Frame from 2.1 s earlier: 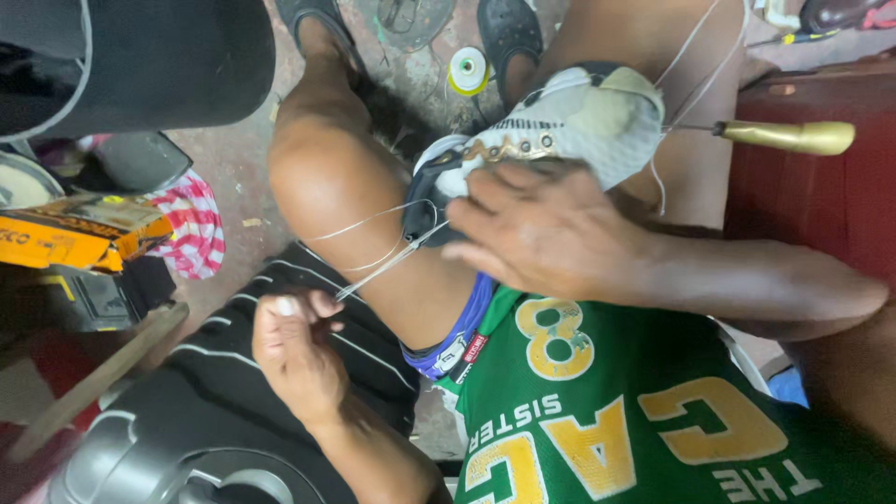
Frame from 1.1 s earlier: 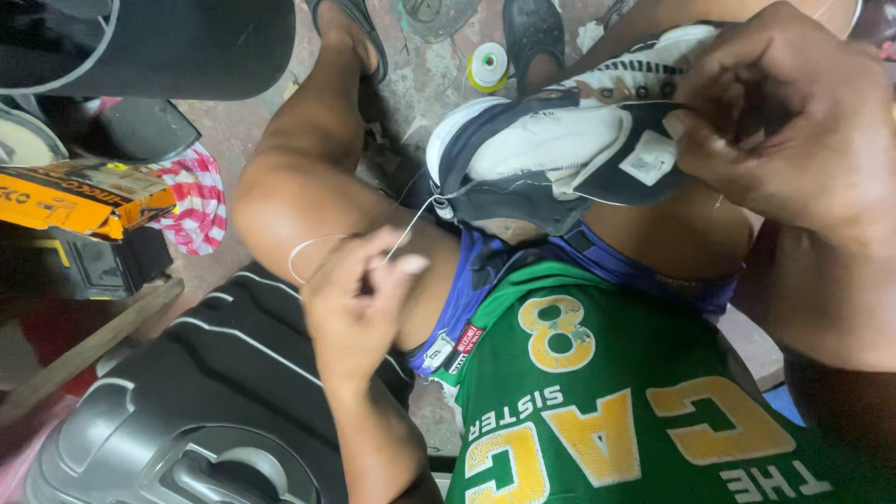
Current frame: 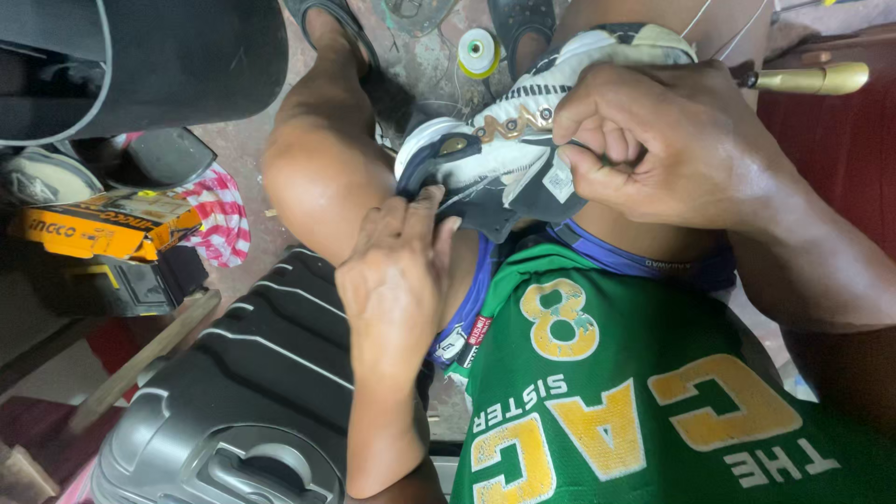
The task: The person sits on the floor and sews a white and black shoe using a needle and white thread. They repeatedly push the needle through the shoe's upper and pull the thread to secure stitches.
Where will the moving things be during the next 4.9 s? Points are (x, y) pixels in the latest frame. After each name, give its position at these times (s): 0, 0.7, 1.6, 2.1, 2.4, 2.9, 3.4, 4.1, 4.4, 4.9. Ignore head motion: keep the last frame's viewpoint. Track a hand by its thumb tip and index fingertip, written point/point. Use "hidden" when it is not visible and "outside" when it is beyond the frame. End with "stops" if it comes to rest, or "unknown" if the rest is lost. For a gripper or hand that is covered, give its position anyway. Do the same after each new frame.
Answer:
white and black sneaker: (539, 126) (554, 105) (492, 168) (478, 169) (471, 173) (468, 170) (472, 170) (492, 161) (507, 151) (516, 159)
wooden-handled sewing awl: (795, 80) (762, 113) (745, 122) (705, 123) (700, 114) (690, 113) (684, 111) (674, 113) (667, 111) (723, 88)
white thread: (462, 193) (466, 229) (619, 55) (615, 72) (609, 75) (607, 78) (611, 87) (643, 73) (659, 82) (644, 118)
left hand: (451, 223)/(430, 191) (418, 264)/(432, 258) (492, 224)/(490, 189) (472, 231)/(477, 183) (471, 225)/(476, 189) (466, 218)/(472, 188) (465, 209)/(471, 185) (465, 189)/(471, 167) (472, 189)/(479, 166) (406, 215)/(414, 192)
right hand: (562, 156)/(578, 138) (527, 216)/(521, 187) (703, 167)/(721, 100) (718, 139)/(720, 118) (725, 135)/(706, 115) (711, 143)/(690, 112) (693, 139)/(697, 108) (646, 132)/(685, 107) (639, 126)/(722, 103) (698, 109)/(778, 86)

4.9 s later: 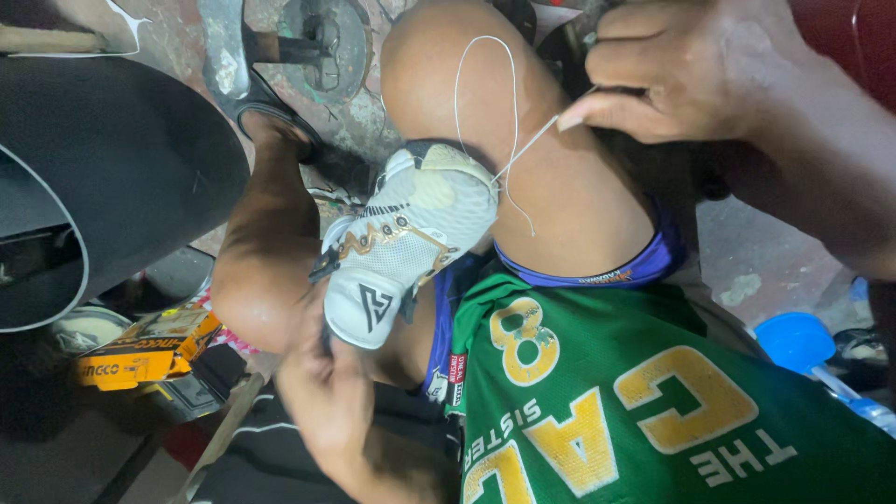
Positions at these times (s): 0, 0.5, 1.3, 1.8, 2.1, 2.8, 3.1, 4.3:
white and black sneaker: (412, 231) (380, 241) (384, 246) (384, 246) (384, 246) (384, 246) (384, 246) (371, 248)
wooden-handled sewing awl: (588, 95) (586, 126) (606, 162) (589, 179) (622, 175) (618, 107) (598, 177) (550, 162)
white thread: (525, 147) (518, 147) (514, 153) (507, 160) (515, 206) (508, 190) (535, 190) (302, 315)
left hand: (331, 313)/(334, 288) (528, 178)/(519, 148) (460, 205)/(435, 152) (460, 191)/(439, 132) (539, 228)/(502, 123) (557, 219)/(453, 118) (484, 257)/(472, 232) (255, 350)/(260, 366)
right hand: (573, 122)/(641, 77) (560, 158)/(631, 113) (573, 200)/(579, 198) (547, 207)/(547, 199) (574, 218)/(571, 196) (629, 123)/(613, 75) (588, 157)/(556, 118) (492, 199)/(496, 132)

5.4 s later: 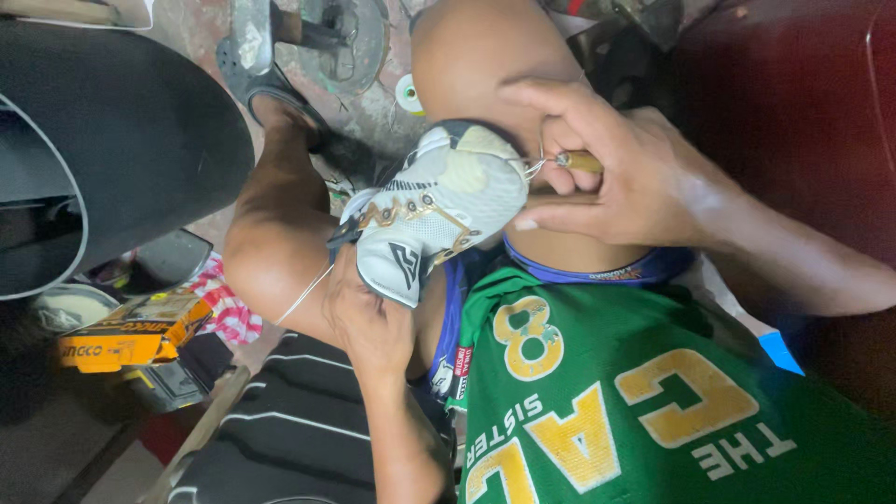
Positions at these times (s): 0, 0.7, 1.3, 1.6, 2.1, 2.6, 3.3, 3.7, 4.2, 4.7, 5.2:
white and black sneaker: (434, 203) (423, 208) (424, 211) (426, 214) (418, 208) (400, 238) (405, 235) (409, 231) (411, 213) stops
wooden-handled sewing awl: (574, 161) (597, 146) (563, 120) (570, 92) (569, 112) (632, 133) (477, 245) (474, 238) (515, 163) (501, 157) hidden
white thread: (308, 294) (526, 184) (566, 85) (499, 145) (494, 170) (524, 137) (304, 298) stops
left hand: (405, 256)/(387, 231) (400, 249)/(376, 219) (419, 252)/(407, 222) (406, 259)/(384, 219) (295, 241)/(360, 176) (273, 261)/(372, 193) (292, 261)/(394, 196) (299, 257)/(394, 191) (351, 257)/(373, 201) (370, 262)/(378, 195) (383, 262)/(386, 198)
right hand: (535, 221)/(520, 90) (547, 175)/(561, 159) (519, 141)/(541, 166) (539, 114)/(552, 142) (586, 85)/(554, 111) (601, 137)/(583, 113) (489, 245)/(447, 228) (489, 239)/(448, 217) (545, 183)/(501, 153) (570, 186)/(504, 148) (548, 175)/(498, 144)

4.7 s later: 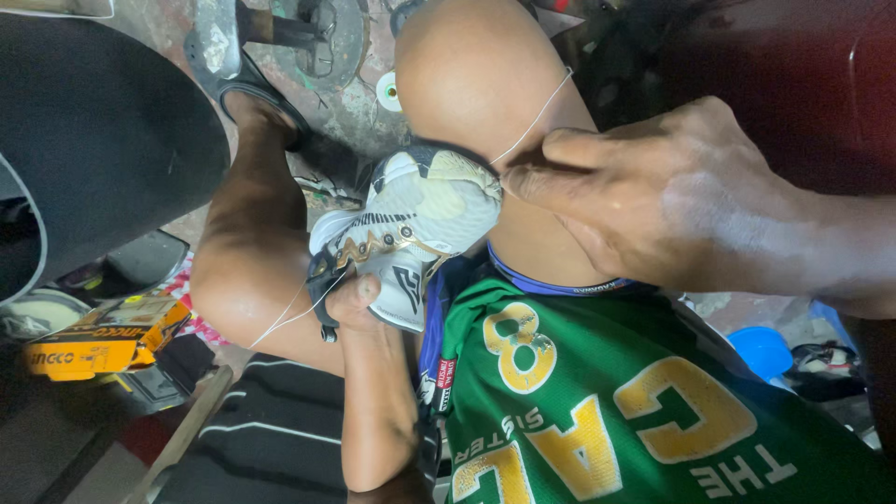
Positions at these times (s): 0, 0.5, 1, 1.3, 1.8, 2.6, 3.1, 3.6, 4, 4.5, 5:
white and black sneaker: (409, 228) (407, 222) (403, 221) (401, 218) (407, 220) (403, 221) (401, 220) (403, 211) (410, 225) (411, 223) (387, 247)
wooden-handled sewing awl: (518, 182) hidden hidden hidden (540, 140) hidden hidden hidden (506, 229) (622, 182) (577, 211)
white thread: (536, 119) (536, 119) (536, 119) (536, 119) (536, 119) (536, 119) (536, 119) (536, 119) (244, 396) (240, 416) (256, 403)
left hand: (370, 281)/(376, 207) (381, 278)/(382, 208) (386, 276)/(388, 198) (382, 269)/(388, 195) (388, 271)/(381, 197) (399, 265)/(403, 196) (396, 272)/(403, 203) (411, 256)/(424, 214) (320, 267)/(360, 220) (243, 381)/(277, 390) (381, 288)/(367, 284)
right hand: (589, 213)/(522, 174) (564, 199)/(512, 166) (535, 177)/(520, 161) (540, 177)/(499, 156) (541, 171)/(505, 166) (522, 182)/(522, 171) (547, 175)/(523, 170) (523, 183)/(519, 177) (494, 246)/(460, 208) (402, 292)/(390, 267) (401, 292)/(382, 269)

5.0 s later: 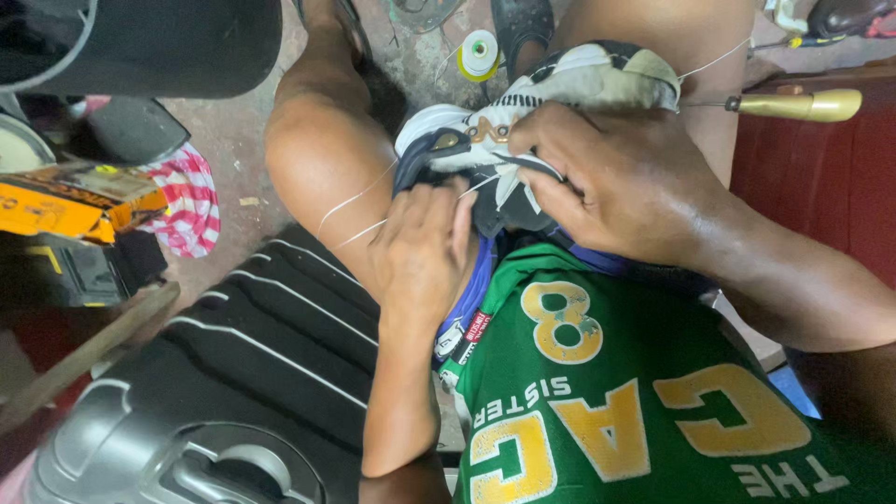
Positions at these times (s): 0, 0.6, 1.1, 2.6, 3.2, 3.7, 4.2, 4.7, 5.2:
white and black sneaker: (539, 123) (551, 106) (493, 148) (492, 155) (490, 147) (531, 138) (552, 125) (566, 117) (623, 89)
wooden-handled sewing awl: (781, 105) (803, 92) hidden (683, 102) (671, 93) (679, 107) (687, 119) (783, 88) (854, 78)
white thread: (367, 228) (467, 204) (333, 236) (323, 226) (322, 217) (674, 79) (665, 71) (699, 98) (707, 89)
left hand: (472, 192)/(461, 182) (434, 211)/(445, 205) (478, 187)/(487, 189) (488, 182)/(488, 149) (477, 168)/(486, 143) (460, 192)/(471, 162) (683, 103)/(690, 71) (675, 110)/(681, 79) (743, 120)/(765, 62)
right hand: (524, 179)/(525, 144) (533, 170)/(533, 134) (631, 188)/(658, 110) (728, 116)/(707, 78) (663, 118)/(708, 87) (673, 121)/(728, 83) (720, 118)/(689, 126) (796, 117)/(819, 111) (821, 95)/(852, 70)

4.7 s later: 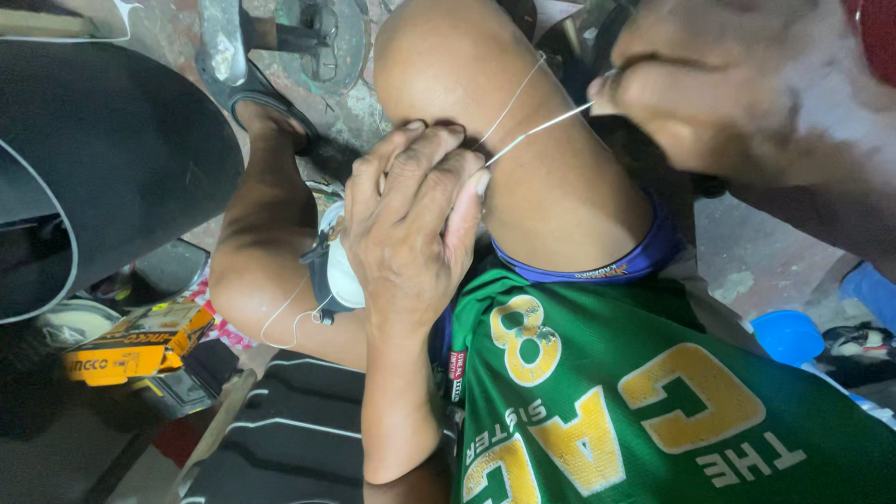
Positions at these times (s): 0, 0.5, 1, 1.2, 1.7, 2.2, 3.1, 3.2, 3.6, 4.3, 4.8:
white and black sneaker: (378, 231) (380, 223) (385, 220) (384, 220) (403, 221) stops
wooden-handled sewing awl: (602, 101) (652, 83) (658, 105) (655, 105) (559, 122) (682, 24) (557, 122) (594, 92) (656, 25) (629, 140) (526, 175)
white thread: (535, 130) (524, 131) (527, 132) (527, 125) (487, 136) (502, 129) (496, 137) (505, 129) (525, 155) (527, 182) (513, 206)
left hand: (486, 177)/(470, 155) (526, 189)/(491, 158) (521, 158)/(505, 140) (529, 145)/(511, 131) (427, 171)/(406, 158) (419, 203)/(396, 148) (400, 194)/(374, 146) (400, 196)/(374, 148) (412, 195)/(395, 145) (530, 191)/(488, 101) (539, 224)/(468, 113)
right hand: (629, 124)/(647, 114) (629, 108)/(644, 77) (632, 129)/(643, 98) (625, 132)/(635, 100) (521, 141)/(510, 95) (627, 106)/(611, 69) (551, 103)/(562, 94) (574, 87)/(588, 77) (563, 165)/(557, 91) (568, 185)/(567, 158) (508, 192)/(506, 168)

